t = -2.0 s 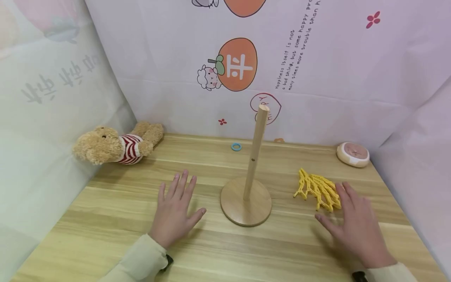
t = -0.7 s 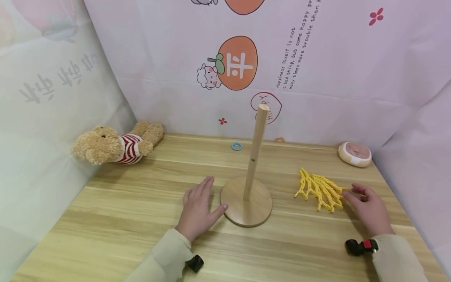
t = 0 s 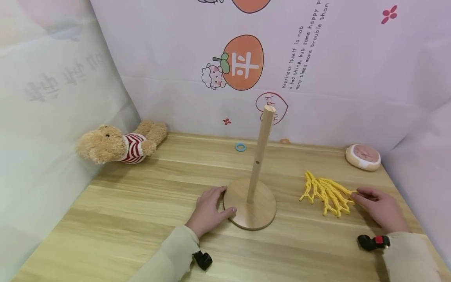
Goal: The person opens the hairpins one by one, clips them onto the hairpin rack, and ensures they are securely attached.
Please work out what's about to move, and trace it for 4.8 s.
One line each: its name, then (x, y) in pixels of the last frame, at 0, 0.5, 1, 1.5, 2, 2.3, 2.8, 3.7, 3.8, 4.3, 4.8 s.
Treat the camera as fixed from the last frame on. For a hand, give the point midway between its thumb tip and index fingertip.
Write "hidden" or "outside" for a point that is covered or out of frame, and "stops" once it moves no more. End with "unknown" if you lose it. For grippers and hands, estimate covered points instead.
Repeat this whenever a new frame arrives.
yellow hairpin: (337, 185) (340, 186) (343, 185) (342, 179) (322, 179) (311, 181) (292, 186) (270, 203) (270, 203) (265, 202) (260, 201)
right hand: (357, 191) (362, 191) (363, 194) (359, 191) (338, 192) (327, 194) (312, 199) (288, 213) (288, 213) (283, 209) (279, 208)

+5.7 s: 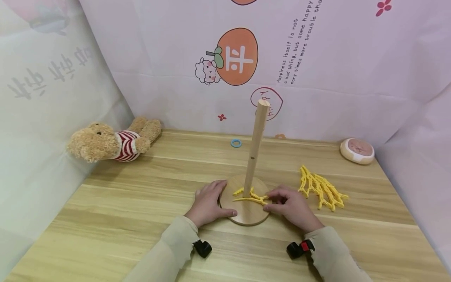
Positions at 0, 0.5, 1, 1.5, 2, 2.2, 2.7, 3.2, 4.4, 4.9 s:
yellow hairpin: (329, 186) (329, 186) (329, 186) (329, 186) (329, 186) (329, 186) (331, 183) (333, 183) (302, 182) (282, 187)
right hand: (268, 202) (267, 202) (297, 191) (322, 186) (333, 187) (337, 186) (350, 190) (346, 193) (319, 193) (301, 198)

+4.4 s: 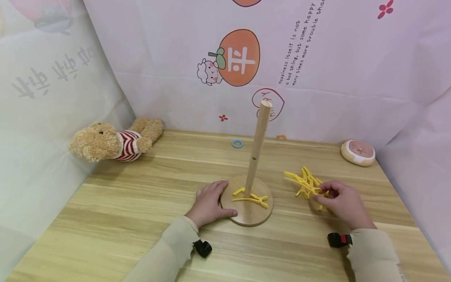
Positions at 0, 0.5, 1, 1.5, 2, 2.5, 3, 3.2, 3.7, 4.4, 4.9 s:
yellow hairpin: (303, 183) (283, 188) (272, 193) (269, 195) (268, 195) (262, 195) (259, 194) (258, 195) (256, 194) (252, 194) (251, 194)
right hand: (320, 194) (302, 198) (292, 204) (287, 203) (286, 203) (280, 204) (277, 202) (277, 201) (275, 201) (270, 200) (268, 199)

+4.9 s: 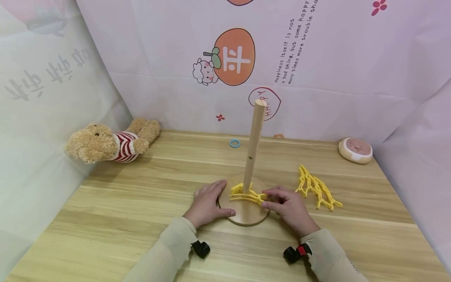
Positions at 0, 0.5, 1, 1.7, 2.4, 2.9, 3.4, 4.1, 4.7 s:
yellow hairpin: (324, 188) (324, 188) (324, 188) (324, 188) (324, 188) (326, 189) (329, 187) (299, 192) (276, 195)
right hand: (265, 198) (266, 197) (271, 196) (311, 199) (334, 200) (338, 204) (345, 199) (315, 203) (295, 207)

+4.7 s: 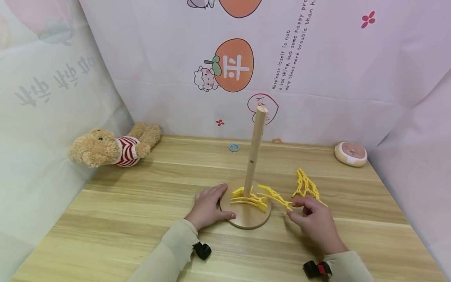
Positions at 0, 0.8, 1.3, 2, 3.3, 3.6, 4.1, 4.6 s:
yellow hairpin: (276, 196) (266, 197) (263, 196) (258, 194) (251, 194) stops
right hand: (293, 208) (283, 207) (280, 204) (277, 200) (271, 198) stops

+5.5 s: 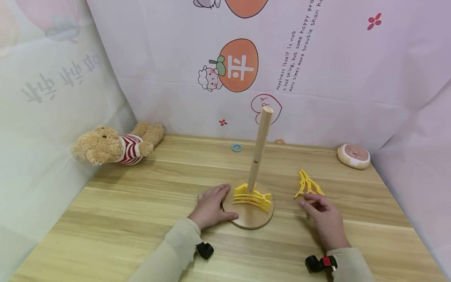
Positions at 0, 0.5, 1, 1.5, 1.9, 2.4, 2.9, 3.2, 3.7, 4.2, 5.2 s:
yellow hairpin: (316, 187) (320, 188) (323, 190) (323, 191) (337, 188) (313, 187) (292, 188) (285, 190) (274, 194) (273, 194) (270, 193)
right hand: (306, 198) (331, 200) (337, 202) (335, 204) (350, 197) (327, 196) (308, 200) (302, 201) (292, 204) (290, 202) (287, 202)

